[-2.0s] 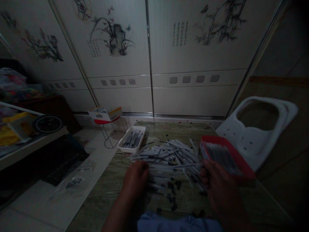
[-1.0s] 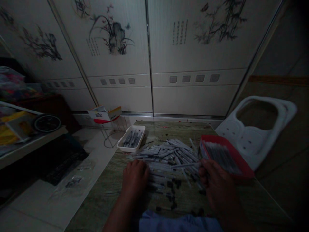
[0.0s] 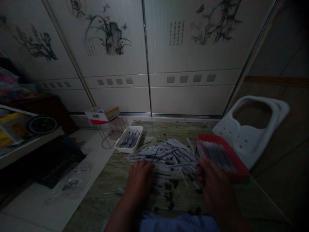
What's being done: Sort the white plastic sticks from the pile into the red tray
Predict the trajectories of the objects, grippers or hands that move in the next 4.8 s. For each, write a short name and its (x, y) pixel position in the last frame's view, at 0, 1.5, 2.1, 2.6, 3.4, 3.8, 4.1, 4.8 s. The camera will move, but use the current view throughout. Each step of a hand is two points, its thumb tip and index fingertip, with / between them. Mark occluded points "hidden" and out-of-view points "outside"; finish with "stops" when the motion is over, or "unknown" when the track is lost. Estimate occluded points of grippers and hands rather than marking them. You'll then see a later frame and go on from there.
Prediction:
white plastic pen stick: (183, 164) (183, 165) (180, 165) (176, 167) (166, 173) (166, 175) (167, 176) (166, 172)
left hand: (149, 173)/(155, 169) (141, 169)/(143, 168) (155, 169)/(155, 170) (158, 172)/(157, 172) (154, 164)/(154, 162) (156, 164)/(156, 161) (158, 165)/(157, 161) (155, 162)/(153, 157)
right hand: (200, 160)/(198, 166) (199, 161)/(196, 166) (196, 161)/(195, 172) (194, 161)/(192, 172) (170, 179)/(164, 178) (172, 180)/(164, 178) (172, 182)/(166, 180) (173, 178)/(167, 180)

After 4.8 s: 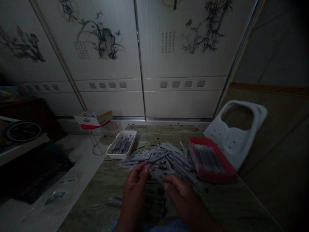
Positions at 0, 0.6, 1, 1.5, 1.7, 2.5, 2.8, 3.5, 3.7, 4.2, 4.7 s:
white plastic pen stick: (159, 178) (190, 159) (219, 153) hidden hidden hidden hidden hidden hidden hidden hidden
left hand: (147, 168)/(146, 163) (148, 168)/(143, 161) (148, 169)/(146, 163) (149, 169)/(148, 164) (148, 171)/(148, 165) (171, 218)/(168, 206) (207, 192)/(209, 182) (248, 174)/(246, 175) (244, 169)/(232, 165) (241, 169)/(225, 156) (174, 178)/(167, 170)
right hand: (166, 183)/(160, 186) (193, 166)/(191, 167) (222, 160)/(223, 163) (232, 159)/(231, 161) (242, 164)/(240, 163) (248, 171)/(239, 167) (265, 170)/(257, 167) (256, 166)/(249, 164) (256, 166)/(249, 165) (261, 166)/(250, 164) (231, 172)/(221, 180)

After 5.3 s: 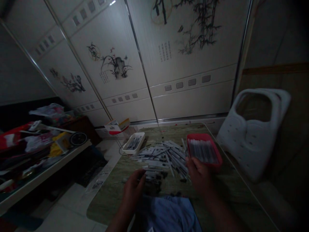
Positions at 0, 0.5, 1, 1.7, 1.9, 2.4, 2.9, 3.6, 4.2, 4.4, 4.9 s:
white plastic pen stick: (188, 152) (186, 152) (184, 152) (182, 154) (182, 154) (183, 154) (177, 162) (175, 164) (173, 165) (173, 166) (173, 168)
thin dark pen refill: hidden hidden hidden hidden hidden hidden (161, 146) (160, 154) (155, 163) stops
left hand: (146, 175)/(147, 172) (165, 169)/(165, 170) (173, 168)/(170, 170) (166, 159)/(168, 160) (169, 156)/(168, 157) (170, 155)/(168, 157) (163, 148)/(164, 152) (157, 158)/(158, 156) (147, 164)/(150, 162) (147, 163)/(151, 163) (149, 162)/(154, 162)
right hand: (187, 159)/(188, 169) (184, 160)/(186, 169) (183, 159)/(185, 168) (182, 161)/(182, 164) (182, 160)/(182, 163) (183, 160)/(182, 163) (178, 166)/(178, 170) unknown

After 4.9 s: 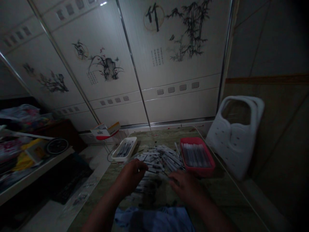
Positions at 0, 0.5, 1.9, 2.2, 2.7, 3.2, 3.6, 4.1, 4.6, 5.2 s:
white plastic pen stick: (168, 176) (165, 177) (167, 174) (167, 178) (163, 183) (163, 183) (164, 183) (163, 183) (163, 181) (163, 179)
left hand: (143, 171)/(148, 171) (149, 174)/(155, 170) (157, 186)/(157, 186) (155, 181)/(152, 182) (155, 183)/(153, 181) (156, 184)/(155, 182) (155, 181)/(157, 180) (155, 178)/(155, 175) (156, 176)/(158, 176) (156, 173)/(158, 173)
right hand: (171, 181)/(167, 179) (170, 183)/(166, 180) (172, 179)/(169, 177) (171, 182)/(167, 179) (169, 187)/(164, 184) (169, 188)/(165, 184) (169, 187)/(165, 184) (168, 187)/(164, 185) (169, 185)/(165, 186) (168, 184)/(165, 188)

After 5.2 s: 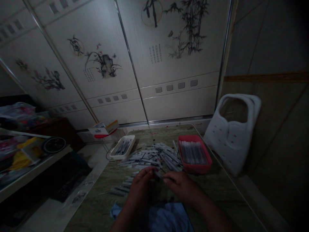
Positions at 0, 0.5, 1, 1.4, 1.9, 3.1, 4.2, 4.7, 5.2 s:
white plastic pen stick: (161, 176) (161, 176) (161, 176) (161, 176) (161, 176) (168, 166) hidden (167, 169) (166, 169)
left hand: (153, 170)/(155, 170) (152, 168)/(155, 169) (153, 168)/(156, 169) (154, 169)/(157, 169) (155, 169)/(157, 169) (164, 173)/(165, 173) (163, 181)/(166, 180) (162, 183)/(166, 185) (162, 182)/(165, 183)
right hand: (165, 181)/(162, 184) (165, 182)/(162, 184) (165, 182)/(162, 185) (166, 181)/(164, 186) (166, 182)/(162, 185) (172, 166)/(168, 164) unknown

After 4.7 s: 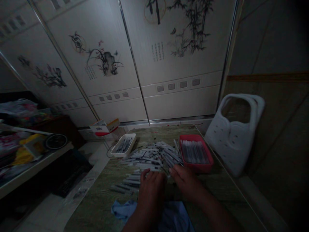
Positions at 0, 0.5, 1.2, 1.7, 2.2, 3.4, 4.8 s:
white plastic pen stick: (168, 168) (167, 168) (170, 166) (169, 167) (169, 167) (166, 164) (162, 171)
left hand: (162, 182)/(167, 184) (162, 181)/(166, 181) (136, 171)/(136, 167) (130, 178)/(132, 175) unknown
right hand: (170, 171)/(175, 180) (169, 171)/(173, 179) (178, 162)/(177, 166) (178, 162)/(178, 167) (178, 162)/(177, 166) (179, 161)/(177, 165) (171, 172)/(170, 174)

